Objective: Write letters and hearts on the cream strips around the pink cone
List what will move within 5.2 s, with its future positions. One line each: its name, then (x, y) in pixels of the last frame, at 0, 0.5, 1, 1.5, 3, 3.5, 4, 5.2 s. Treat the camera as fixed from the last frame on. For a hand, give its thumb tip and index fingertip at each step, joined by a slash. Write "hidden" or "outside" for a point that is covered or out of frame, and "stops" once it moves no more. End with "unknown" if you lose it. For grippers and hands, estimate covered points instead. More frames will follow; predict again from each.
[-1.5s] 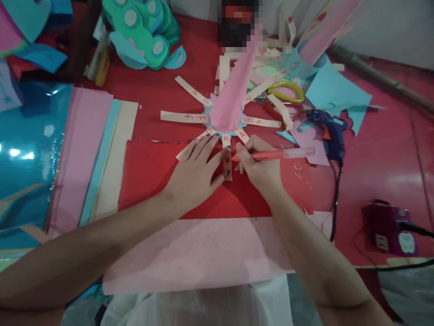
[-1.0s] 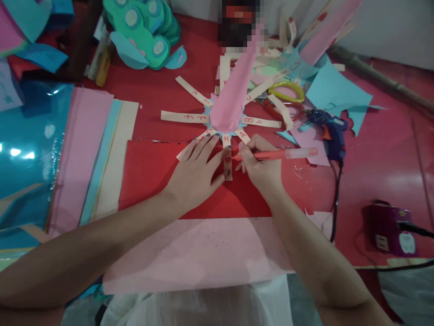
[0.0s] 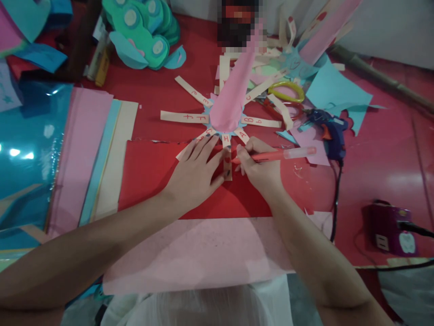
red pen: (273, 156) (286, 157) (272, 157) (257, 158) (256, 158) (251, 156) (263, 155) (277, 162)
left hand: (220, 171)/(224, 151) (221, 169)/(224, 149) (218, 161)/(219, 146) (219, 164)/(227, 154) (212, 152)/(220, 133) (215, 154)/(221, 131) (212, 152)/(225, 139) (213, 151)/(221, 131)
right hand: (237, 145)/(249, 162) (257, 131)/(257, 151) (260, 131)/(255, 133) (243, 144)/(249, 140) (232, 144)/(243, 140) (237, 151)/(240, 141) (248, 142)/(253, 133) (248, 150)/(257, 138)

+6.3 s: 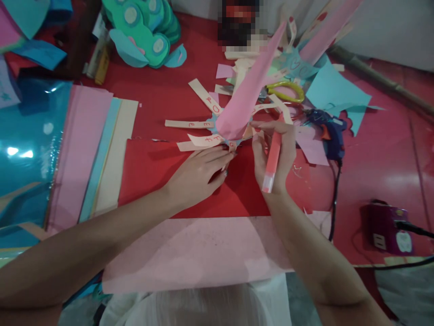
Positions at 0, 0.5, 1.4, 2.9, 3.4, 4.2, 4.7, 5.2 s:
pink paper cone with cream strips: (233, 119) (234, 119) (233, 119) (231, 115) (226, 112) (227, 113) stops
red pen: (273, 155) (285, 156) (265, 154) (259, 156) (269, 159) (268, 153) stops
left hand: (224, 169)/(238, 159) (226, 170)/(237, 162) (224, 167)/(235, 155) (215, 152)/(216, 129) (213, 147)/(211, 115) (208, 147)/(214, 122) (216, 158)/(227, 143) (214, 160)/(231, 151)
right hand: (258, 137)/(262, 130) (273, 139)/(278, 132) (250, 142)/(255, 130) (245, 143)/(246, 135) (248, 135)/(247, 137) (245, 137)/(257, 132) (257, 135)/(262, 129) (256, 140)/(260, 131)

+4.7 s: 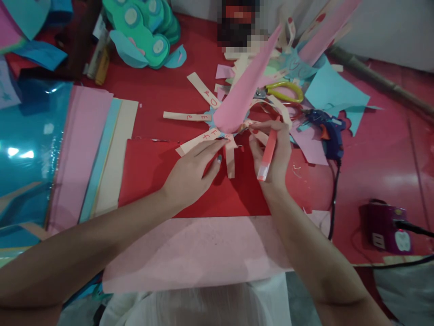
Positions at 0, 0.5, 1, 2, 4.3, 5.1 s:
left hand: (215, 158)/(226, 143) (214, 160)/(231, 151) (216, 159)/(223, 142) (217, 162)/(221, 143) (218, 161)/(223, 143) (222, 169)/(230, 151)
right hand: (257, 135)/(262, 129) (255, 139)/(259, 131) (257, 141)/(261, 131) (241, 143)/(246, 131) unknown

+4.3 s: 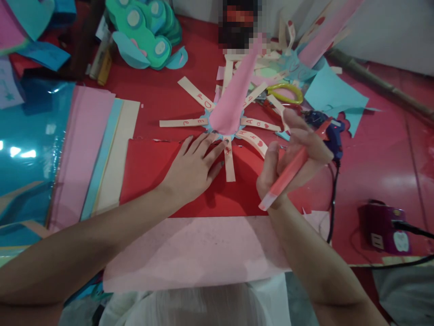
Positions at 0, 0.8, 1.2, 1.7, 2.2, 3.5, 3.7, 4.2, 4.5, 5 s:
red pen: hidden (268, 154) (287, 158) (285, 157) hidden (285, 158) (289, 163) (280, 147) (279, 147) (284, 147)
left hand: (218, 161)/(224, 143) (223, 169)/(230, 151) (224, 170)/(232, 148) (221, 162)/(229, 146) (228, 175)/(234, 168) (228, 170)/(232, 150) (226, 170)/(226, 145) (225, 169)/(226, 162) (224, 170)/(230, 158) (223, 167)/(229, 166)

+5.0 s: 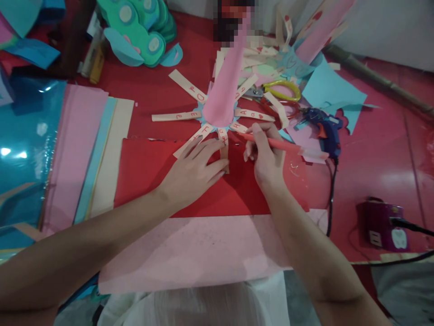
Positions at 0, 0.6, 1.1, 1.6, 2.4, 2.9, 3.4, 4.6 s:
red pen: (281, 145) (279, 146) (270, 146) stops
left hand: (220, 166)/(226, 165) (220, 165)/(223, 143) (217, 166)/(218, 142) stops
right hand: (256, 123)/(251, 136) (251, 125)/(249, 137) (233, 136)/(245, 154) (235, 135)/(246, 154) (232, 139)/(241, 154) (229, 140)/(237, 155) (230, 142)/(240, 155) (233, 138)/(242, 154)

